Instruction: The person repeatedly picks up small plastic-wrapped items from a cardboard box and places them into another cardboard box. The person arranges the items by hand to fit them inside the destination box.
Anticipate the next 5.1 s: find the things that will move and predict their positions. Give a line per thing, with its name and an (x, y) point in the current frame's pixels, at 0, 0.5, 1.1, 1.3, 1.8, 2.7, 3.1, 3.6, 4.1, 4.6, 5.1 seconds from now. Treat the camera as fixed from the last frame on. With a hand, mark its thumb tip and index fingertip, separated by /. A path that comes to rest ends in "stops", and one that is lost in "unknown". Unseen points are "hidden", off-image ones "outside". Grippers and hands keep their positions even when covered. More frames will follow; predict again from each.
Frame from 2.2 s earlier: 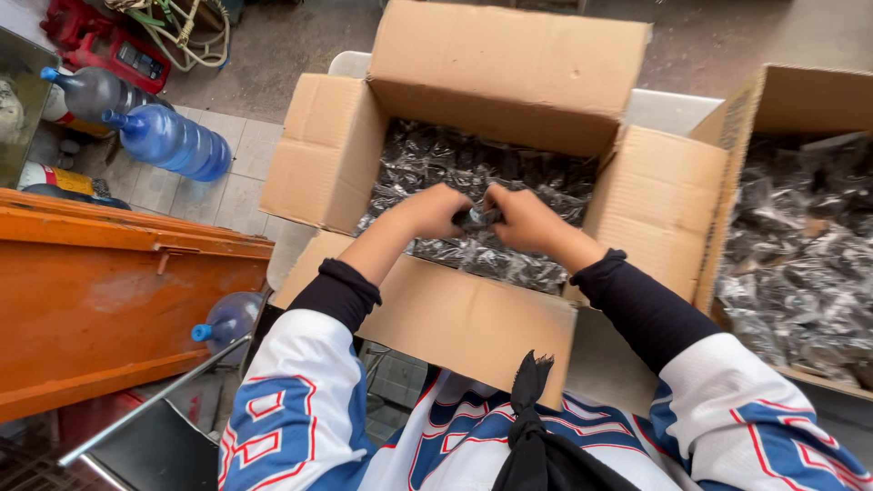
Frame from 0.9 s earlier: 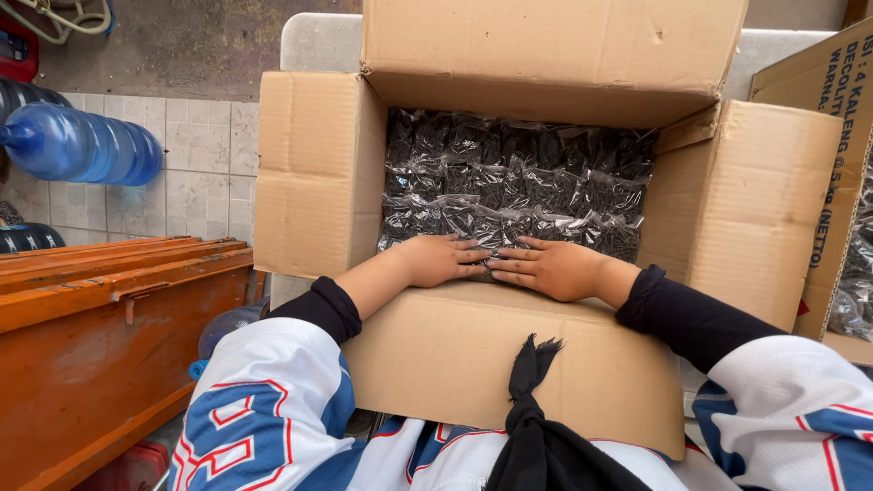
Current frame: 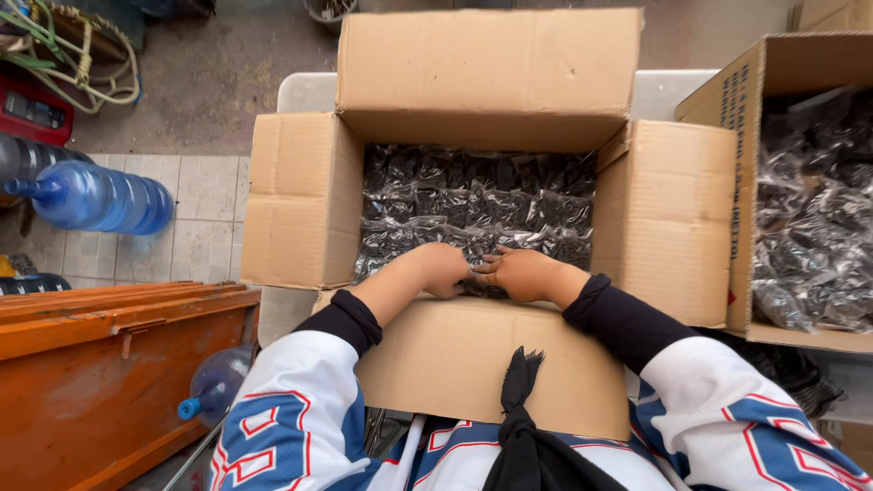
small black item in clear plastic bag: hidden hidden outside outside outside (561, 175) (472, 162) (465, 174) (473, 173) stops
left hand: (469, 300)/(458, 290) (720, 254)/(728, 223) outside outside outside (582, 203)/(575, 175) (468, 165)/(478, 160) (462, 208)/(474, 167) (468, 208)/(474, 171) (477, 214)/(474, 176) (478, 219)/(477, 179)
right hand: (514, 291)/(476, 286) (735, 241)/(716, 228) outside outside outside (561, 201)/(558, 185) (483, 161)/(464, 141) (470, 196)/(464, 157) (482, 176)/(491, 156) (483, 201)/(465, 164) (486, 221)/(468, 186)

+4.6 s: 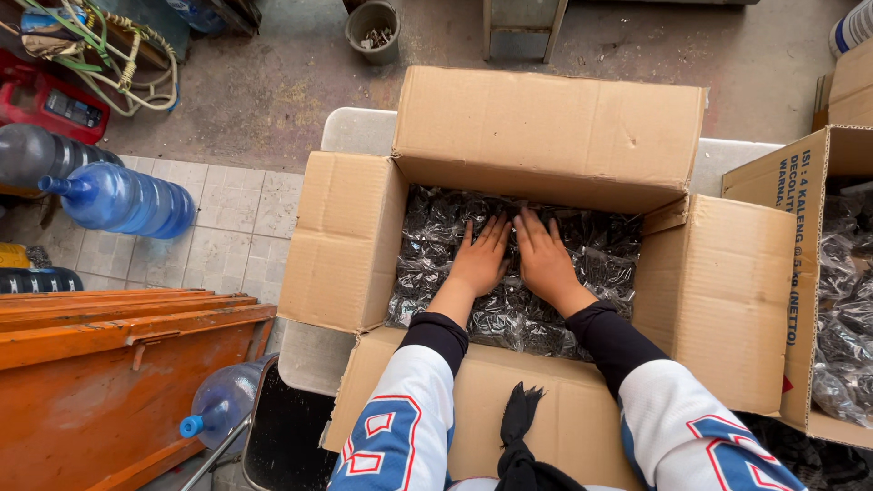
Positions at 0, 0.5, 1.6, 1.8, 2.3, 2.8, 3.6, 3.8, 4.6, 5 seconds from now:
small black item in clear plastic bag: hidden hidden hidden hidden outside outside (531, 261) (531, 262) (520, 257) hidden
left hand: (515, 263)/(516, 224) (515, 268)/(518, 227) outside outside outside outside (523, 287)/(540, 252) (516, 281)/(534, 252) (518, 273)/(531, 229) (520, 280)/(536, 230)
right hand: (526, 253)/(512, 215) (525, 272)/(510, 236) outside outside outside outside (556, 292)/(531, 253) (556, 282)/(537, 252) (526, 277)/(523, 229) (530, 282)/(525, 231)

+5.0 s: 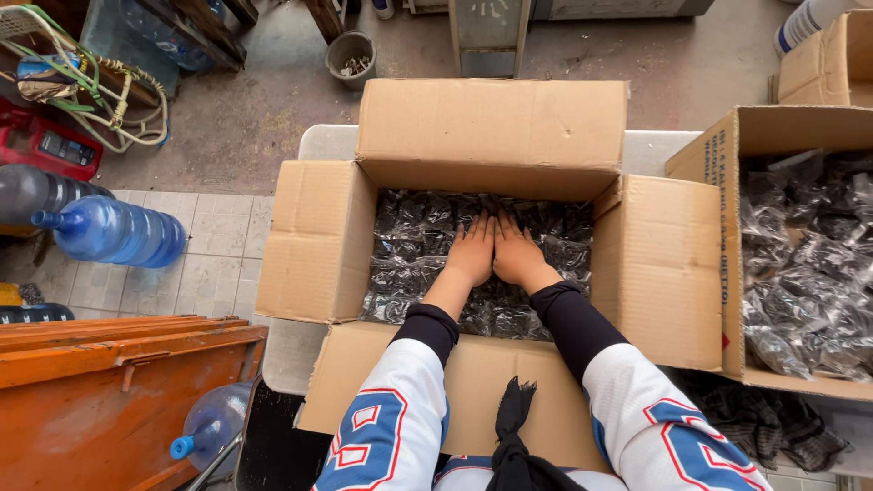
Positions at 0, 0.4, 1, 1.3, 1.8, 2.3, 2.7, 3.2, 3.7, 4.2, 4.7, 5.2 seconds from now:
small black item in clear plastic bag: hidden hidden hidden hidden hidden hidden (811, 228) (805, 188) (522, 212) (506, 227) hidden hidden
left hand: (488, 264)/(499, 216) (572, 256)/(571, 212) (833, 267)/(856, 210) (794, 243)/(812, 214) (784, 232)/(806, 210) (780, 250)/(801, 218) (797, 248)/(806, 240) (834, 197)/(813, 185) (547, 211)/(534, 205) (519, 255)/(518, 217) stops
right hand: (497, 264)/(490, 218) (572, 244)/(554, 227) (830, 249)/(812, 220) (795, 253)/(777, 229) (798, 221)/(787, 216) (814, 240)/(800, 212) (809, 249)/(786, 243) (827, 197)/(807, 194) (519, 205)/(520, 200) (512, 254)/(506, 206) (514, 257)/(510, 215) (513, 259)/(513, 218)

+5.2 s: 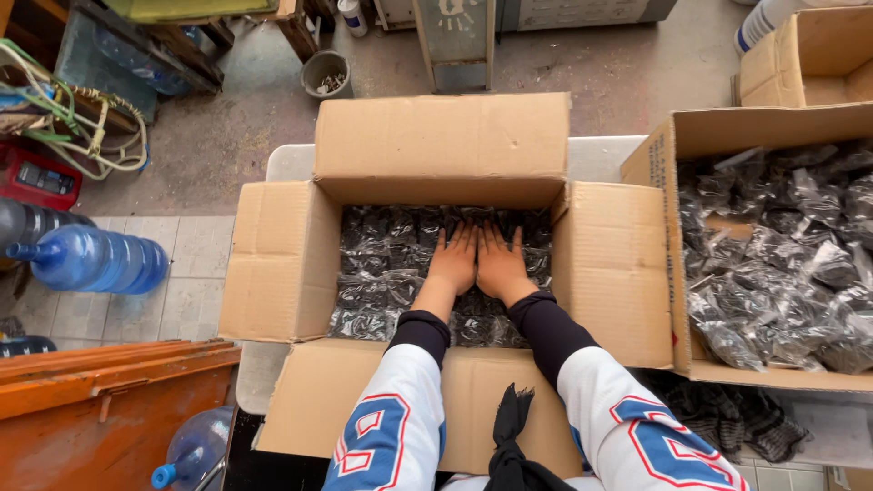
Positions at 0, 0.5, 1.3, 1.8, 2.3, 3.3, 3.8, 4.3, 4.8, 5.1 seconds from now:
small black item in clear plastic bag: hidden hidden hidden hidden (832, 238) (510, 235) (511, 239) (467, 236) (505, 323) (495, 327)
left hand: (480, 264)/(482, 226) (619, 223)/(616, 180) (834, 300)/(859, 257) (852, 280)/outside (819, 252)/(841, 224) (498, 268)/(507, 228) (502, 277)/(510, 236) (434, 277)/(460, 237) (473, 344)/(500, 339) (472, 351)/(502, 333)
right hand: (478, 272)/(477, 231) (630, 237)/(616, 189) (839, 295)/(832, 251) (840, 289)/(839, 250) (808, 268)/(826, 223) (513, 239)/(526, 212) (503, 249)/(527, 236) (471, 263)/(480, 246) (526, 327)/(512, 318) (541, 342)/(506, 323)

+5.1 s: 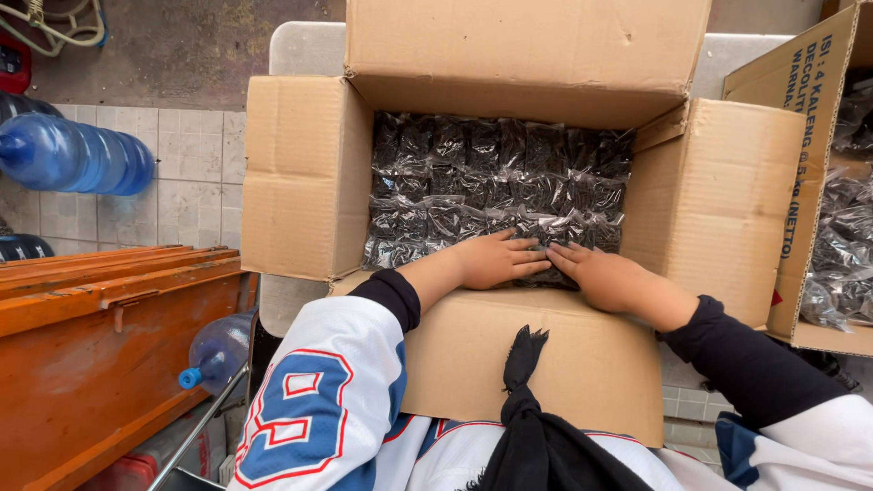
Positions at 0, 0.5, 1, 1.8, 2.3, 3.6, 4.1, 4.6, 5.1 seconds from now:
small black item in clear plastic bag: hidden hidden hidden hidden hidden outside outside (681, 142) (600, 144)
left hand: (514, 289)/(551, 273) (525, 273)/(544, 277) (504, 282)/(543, 295) (498, 289)/(540, 287) (545, 291)/(528, 273) outside outside (745, 180)/(723, 163) (603, 167)/(587, 126)
right hand: (596, 286)/(555, 261) (600, 289)/(548, 270) (598, 293)/(552, 291) (591, 290)/(551, 281) (585, 282)/(550, 271) outside outside (697, 130)/(686, 118) (638, 159)/(627, 129)

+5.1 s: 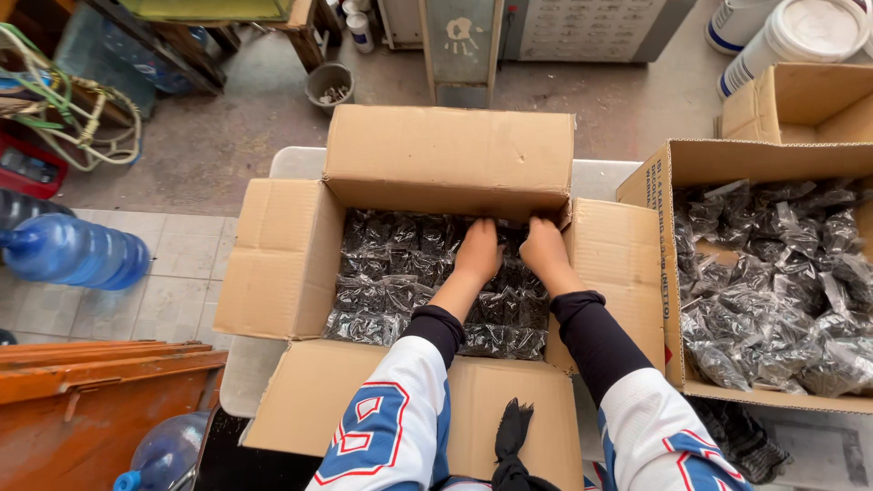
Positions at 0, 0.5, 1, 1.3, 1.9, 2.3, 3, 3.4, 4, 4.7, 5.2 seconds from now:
small black item in clear plastic bag: hidden hidden hidden hidden hidden hidden (736, 257) (755, 255) (645, 235) (531, 251) (527, 241)
left hand: (512, 248)/(498, 219) (494, 269)/(507, 235) (495, 272)/(505, 236) (496, 275)/(506, 236) (497, 272)/(509, 232) (681, 249)/(690, 192) (742, 297)/(738, 250) (765, 266)/(764, 233) (660, 246)/(646, 224) (524, 278)/(526, 240) (518, 269)/(529, 235)
right hand: (537, 243)/(531, 223) (504, 284)/(506, 239) (504, 284)/(503, 239) (504, 283)/(503, 238) (500, 274)/(502, 230) (677, 248)/(675, 198) (725, 265)/(722, 261) (762, 254)/(755, 246) (657, 217)/(653, 203) (542, 266)/(542, 270) (527, 257)/(529, 247)

